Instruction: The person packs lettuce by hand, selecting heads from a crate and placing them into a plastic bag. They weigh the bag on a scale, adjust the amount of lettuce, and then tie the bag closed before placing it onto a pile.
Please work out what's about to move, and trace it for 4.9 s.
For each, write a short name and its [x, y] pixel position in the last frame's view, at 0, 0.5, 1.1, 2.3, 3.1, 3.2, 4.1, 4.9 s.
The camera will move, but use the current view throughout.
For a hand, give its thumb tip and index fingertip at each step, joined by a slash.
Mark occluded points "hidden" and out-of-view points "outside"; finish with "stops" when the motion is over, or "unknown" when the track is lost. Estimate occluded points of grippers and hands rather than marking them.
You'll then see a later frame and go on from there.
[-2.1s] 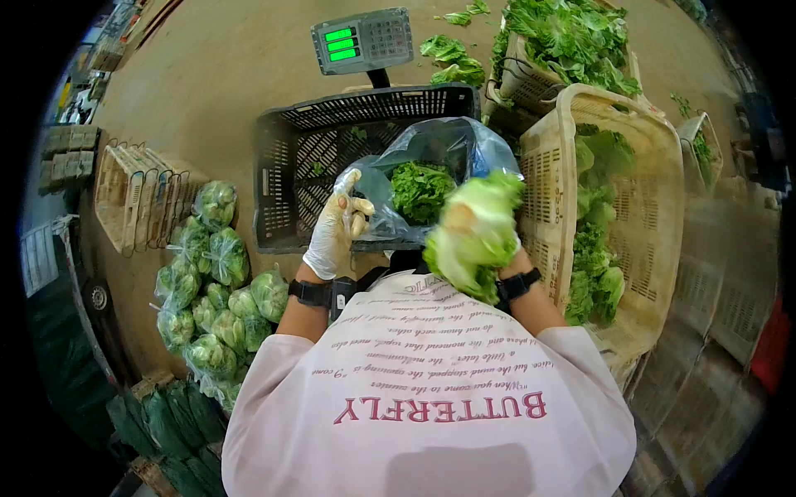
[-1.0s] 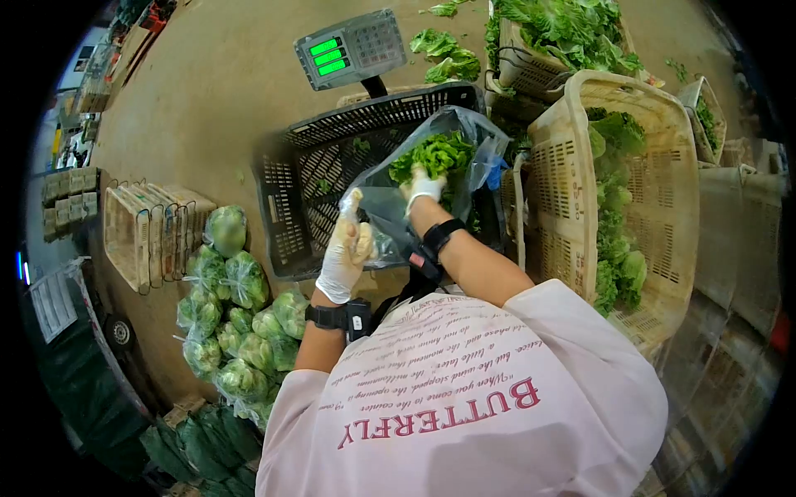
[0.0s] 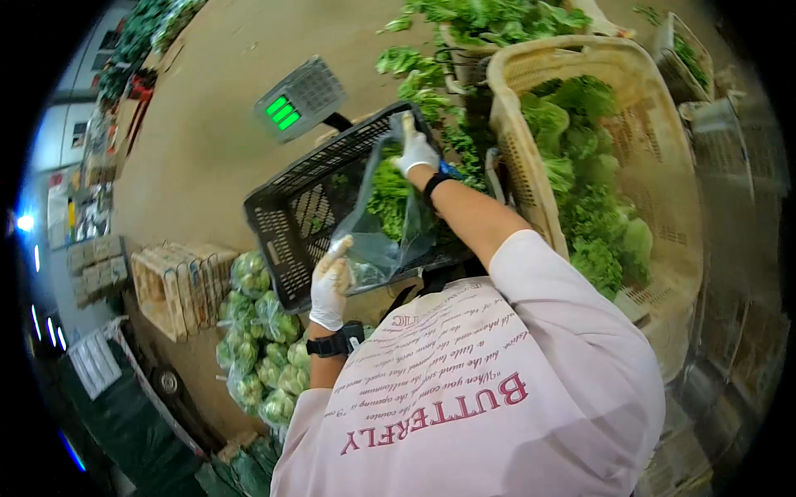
clear plastic bag: [388, 211] [352, 239] [388, 234] [393, 214] [367, 230] [350, 255] [359, 225] [381, 221]
pale-stemmed lettuce head: [391, 195] [371, 214] [390, 211] [404, 185] [368, 213] hidden hidden hidden
leafy green lettuce head: hidden hidden [558, 143] [534, 116] [489, 151] [383, 200] [369, 211] [385, 209]
left hand: [343, 255]/[349, 237] [277, 285]/[282, 269] [296, 274]/[313, 259] [312, 257]/[326, 244] [307, 275]/[304, 252] [308, 280]/[305, 257] [307, 286]/[313, 277] [308, 274]/[314, 273]
right hand: [395, 158]/[412, 112] [382, 158]/[380, 168] [483, 213]/[484, 182] [539, 111]/[564, 115] [493, 137]/[480, 108] [388, 217]/[373, 164] [331, 281]/[320, 259] [558, 200]/[577, 161]

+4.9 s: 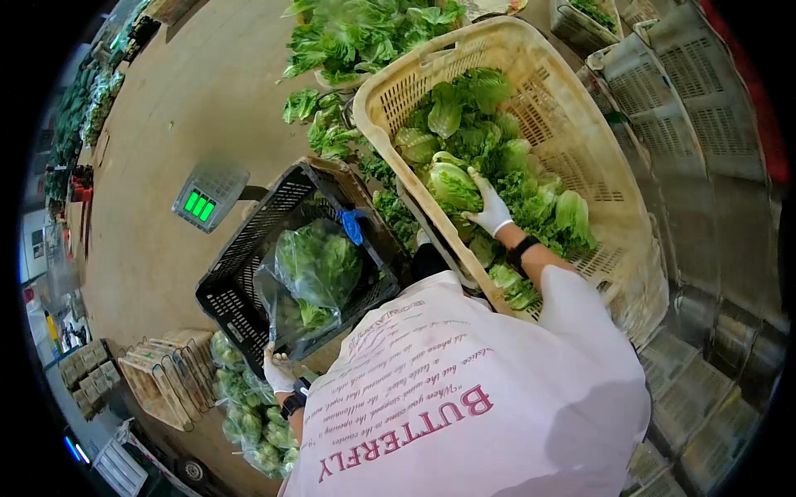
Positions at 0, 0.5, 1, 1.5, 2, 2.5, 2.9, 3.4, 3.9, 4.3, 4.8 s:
clear plastic bag: [311, 280] [276, 302] [276, 302] [276, 302] [276, 302] [276, 302] [276, 302] [276, 302] [268, 318] [267, 319] [263, 314]
large romaine lettuce head: [454, 186] [387, 191] [368, 233] [460, 203] [246, 281] [223, 322] [248, 279] [258, 286] [249, 353] [265, 331] [262, 325]
torn lettuce leaf: hidden hidden hidden hidden hidden [285, 278] [294, 53] hidden hidden hidden hidden
left hand: [265, 346]/[269, 343] [233, 330]/[220, 324] [274, 183]/[307, 182] [353, 159]/[385, 129] [251, 241]/[272, 213] unknown
right hand: [463, 210]/[470, 166] [447, 206]/[418, 204] [425, 223]/[442, 176] [470, 192]/[431, 178] [363, 186]/[360, 177] [285, 250]/[269, 245] [287, 97]/[275, 42] [285, 234]/[287, 229] [275, 326]/[252, 324] [283, 305]/[261, 292] [331, 264]/[326, 252]

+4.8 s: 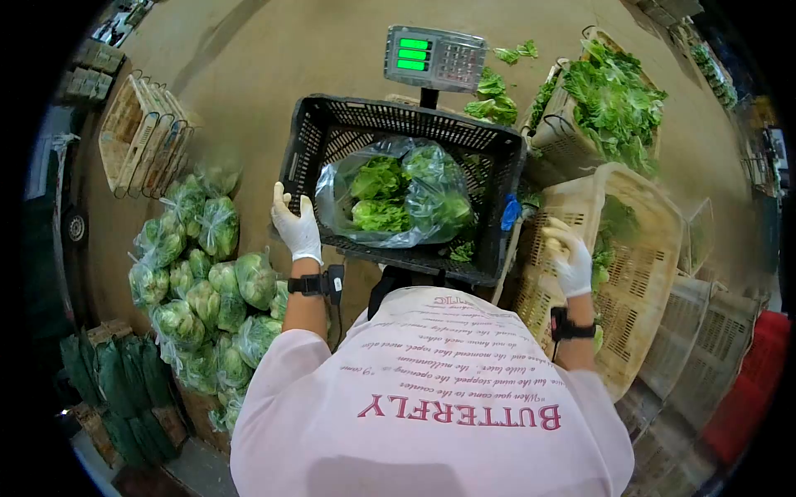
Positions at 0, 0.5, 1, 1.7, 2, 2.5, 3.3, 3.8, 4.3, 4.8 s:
clear plastic bag: [396, 193] [426, 193] [487, 209] [457, 198] [456, 197] [443, 192] [404, 182] stops
light green lettuce head: hidden [616, 285] [598, 280] [595, 277] [599, 280] [604, 279] [611, 243] [531, 235] [444, 228] [425, 192]
outer lettuce leaf: hidden hidden hidden hidden hidden hidden hidden [560, 276] [657, 128] hidden
left hand: [302, 195]/[282, 183] [413, 177]/[416, 183] [466, 198]/[458, 182] [429, 202]/[421, 187] [428, 203]/[419, 186] [414, 201]/[407, 185] [620, 265]/[613, 212] [528, 232]/[527, 199] [392, 210]/[427, 196] [415, 202]/[402, 167]
right hand: [550, 240]/[550, 229] [609, 312]/[608, 309] [612, 283]/[609, 288] [608, 280]/[605, 289] [608, 282]/[607, 290] [618, 282]/[616, 288] [641, 238]/[638, 214] [569, 241]/[561, 215] [670, 126]/[680, 120] [551, 223]/[548, 212]

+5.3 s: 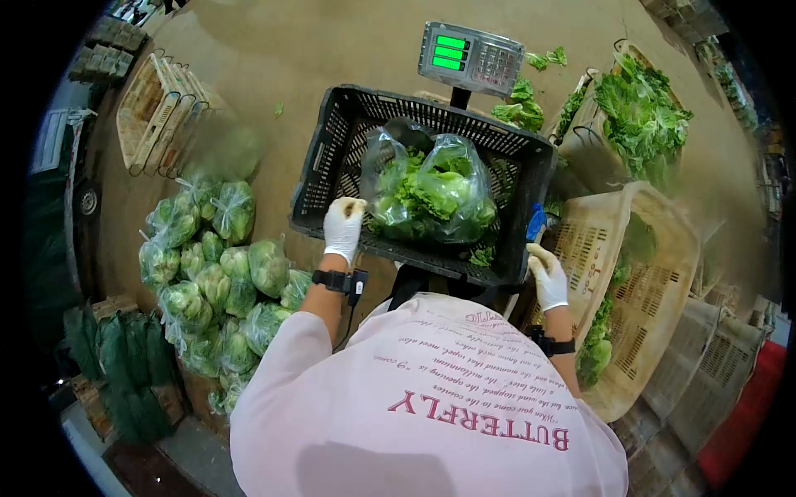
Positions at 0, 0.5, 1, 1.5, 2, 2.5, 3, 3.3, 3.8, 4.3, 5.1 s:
clear plastic bag: [429, 184] [429, 182] [424, 185] [415, 192] [407, 182] [396, 174] [404, 176] [400, 180] [408, 177] [416, 179] [438, 212]
light green lettuce head: [435, 193] [435, 193] [433, 199] [419, 187] [389, 181] [402, 165] [412, 160] [402, 176] [423, 172] [417, 170] [440, 207]
loose lettuce leaf: hidden hidden hidden hidden hidden hidden hidden [381, 162] [608, 128] hidden hidden
left hand: [361, 202]/[362, 202] [406, 155]/[388, 150] [364, 175]/[377, 183] [332, 181]/[348, 174] [337, 166]/[353, 162] [335, 174]/[346, 169] [338, 173]/[350, 166] [341, 176]/[352, 171] [325, 177]/[319, 168] [370, 157]/[378, 162] [341, 215]/[358, 206]
right hand: [531, 257]/[532, 245] [483, 258]/[491, 240] [439, 221]/[465, 188] [492, 177]/[485, 177] [384, 182]/[379, 176] [384, 178]/[383, 174] [383, 184]/[388, 183] [394, 143]/[390, 149] [603, 152]/[604, 146] [446, 169]/[441, 175] [521, 235]/[508, 221]

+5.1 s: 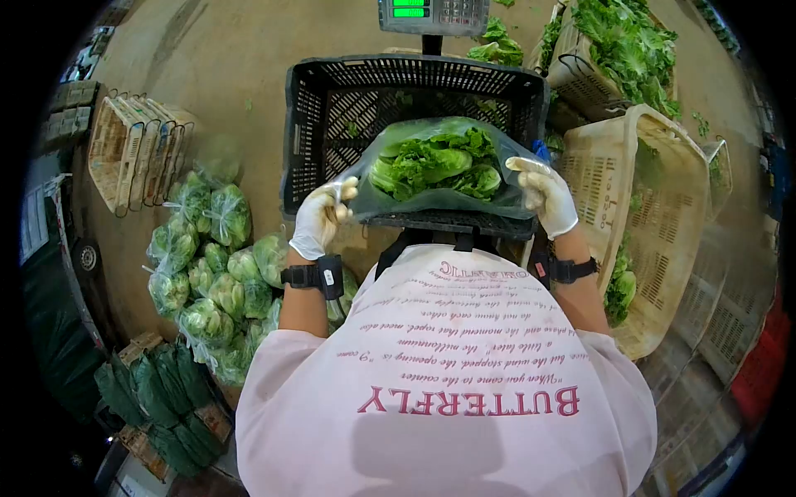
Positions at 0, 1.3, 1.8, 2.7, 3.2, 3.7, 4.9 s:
clear plastic bag: [435, 168] [432, 166] [427, 164] [430, 167] [428, 168] [414, 172] [477, 480]
left hand: [332, 194]/[347, 180] [359, 161]/[366, 164] [364, 155]/[371, 156] [435, 190]/[436, 185] [400, 193]/[398, 196] [401, 242]/[400, 230] [488, 395]/[490, 383]
right hand: [530, 177]/[514, 164] [470, 156]/[463, 163] [484, 139]/[483, 146] [461, 167]/[459, 173] [465, 129]/[461, 138] [453, 108]/[446, 113] [465, 478]/[455, 473]

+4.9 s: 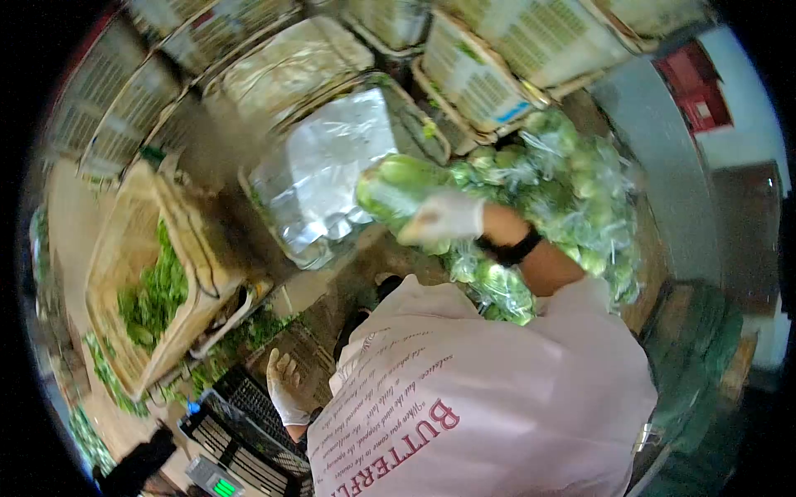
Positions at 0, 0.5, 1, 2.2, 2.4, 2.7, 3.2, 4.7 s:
clear plastic bag: [404, 193] [625, 178] [558, 150] hidden hidden hidden hidden hidden
empty clear plastic bag: [330, 168] [330, 168] [330, 168] [331, 178] [310, 221] [312, 294] [262, 384] [173, 431]
left hand: [271, 364]/[275, 349] [261, 323]/[271, 314] [279, 361]/[290, 353] [281, 306]/[277, 299] [290, 268]/[272, 250] [260, 305]/[266, 298] [219, 438]/[219, 422] [167, 495]/[164, 492]
right hand: [415, 222]/[431, 231] [677, 186]/[673, 184] [475, 179]/[477, 184] [340, 209]/[344, 206] [319, 253]/[321, 247] [284, 249]/[275, 243] [233, 368]/[243, 359] [145, 444]/[137, 455]

